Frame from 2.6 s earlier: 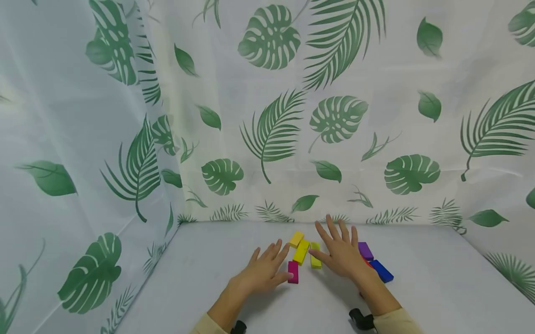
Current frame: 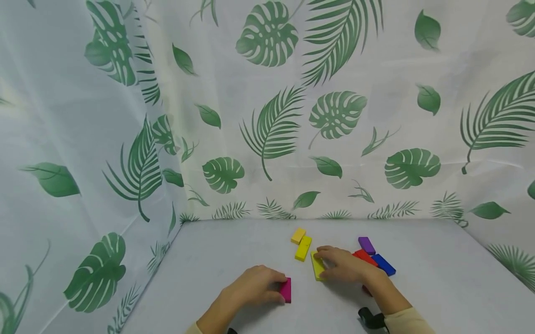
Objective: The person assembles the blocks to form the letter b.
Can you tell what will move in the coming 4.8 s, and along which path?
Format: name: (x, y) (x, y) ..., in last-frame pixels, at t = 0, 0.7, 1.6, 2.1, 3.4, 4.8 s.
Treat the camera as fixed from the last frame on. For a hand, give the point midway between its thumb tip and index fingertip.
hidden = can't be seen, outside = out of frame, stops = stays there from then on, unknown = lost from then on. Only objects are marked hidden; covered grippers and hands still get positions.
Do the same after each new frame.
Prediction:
magenta rectangular block: (285, 289) (288, 298) (289, 304) (290, 303) stops
long yellow block: (318, 266) (313, 270) (308, 274) (301, 273) (295, 273) hidden
left hand: (295, 292) (298, 299) (298, 305) (300, 304) stops
right hand: (324, 267) (320, 271) (316, 274) (309, 274) (303, 274) unknown

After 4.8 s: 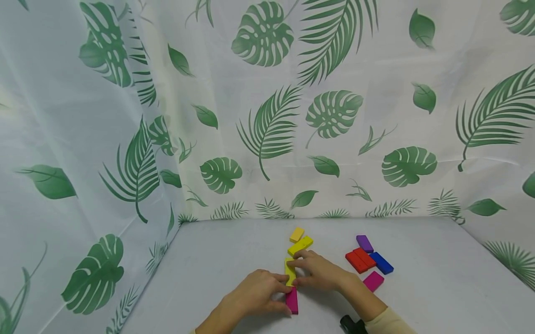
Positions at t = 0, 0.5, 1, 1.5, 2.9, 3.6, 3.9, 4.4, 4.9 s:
long yellow block: (300, 246) (300, 246) (300, 246) (296, 249) hidden hidden hidden hidden (315, 237)
short orange-yellow block: (297, 234) (297, 234) (297, 234) (295, 238) (295, 239) (294, 240) (292, 243) (290, 247) (288, 249)

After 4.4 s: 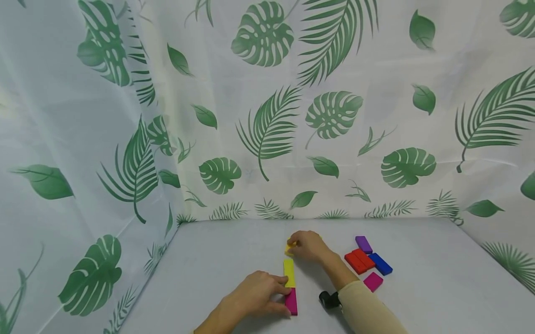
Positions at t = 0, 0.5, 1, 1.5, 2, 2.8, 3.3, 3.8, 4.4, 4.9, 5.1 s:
right hand: (297, 246) (296, 250) (297, 250) (297, 250) (296, 251) (296, 252) (296, 253) (298, 244) (310, 241) (316, 242) (317, 243)

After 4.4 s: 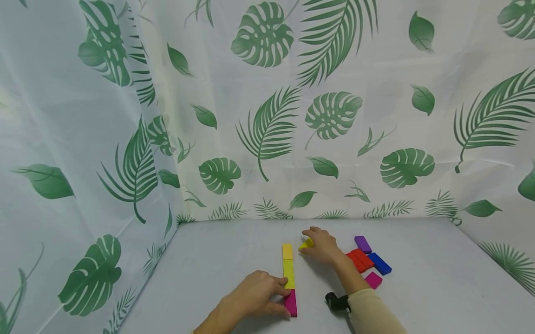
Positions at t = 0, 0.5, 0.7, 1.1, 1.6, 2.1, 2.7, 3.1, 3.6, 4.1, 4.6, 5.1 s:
long yellow block: (308, 244) (308, 244) (309, 243) (308, 243) (304, 241) (301, 235) (297, 234) (294, 232) (291, 233) stops
right hand: (310, 241) (315, 242) (316, 243) (314, 244) (312, 240) (309, 235) (304, 234) (302, 233) (299, 234) stops

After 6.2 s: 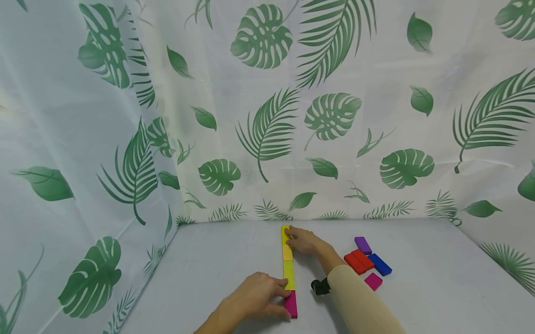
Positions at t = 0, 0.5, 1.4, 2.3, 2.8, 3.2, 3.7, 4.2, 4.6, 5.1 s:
right hand: (295, 236) (297, 231) (308, 244) (331, 238) (344, 245) (351, 254) (359, 263) (357, 262) (353, 262) (349, 261)

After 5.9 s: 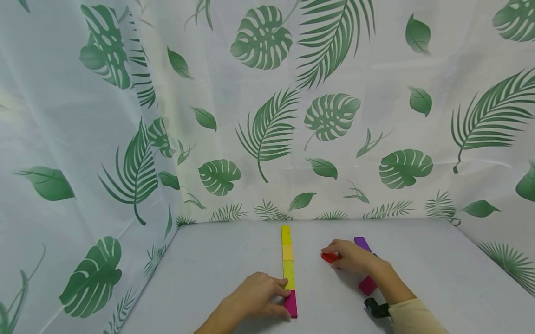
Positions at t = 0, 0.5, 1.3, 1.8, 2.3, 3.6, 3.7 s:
red rectangular block: (329, 257) (323, 256) (313, 259) (307, 260) (304, 260) stops
right hand: (334, 259) (331, 258) (321, 260) (316, 260) (313, 261) stops

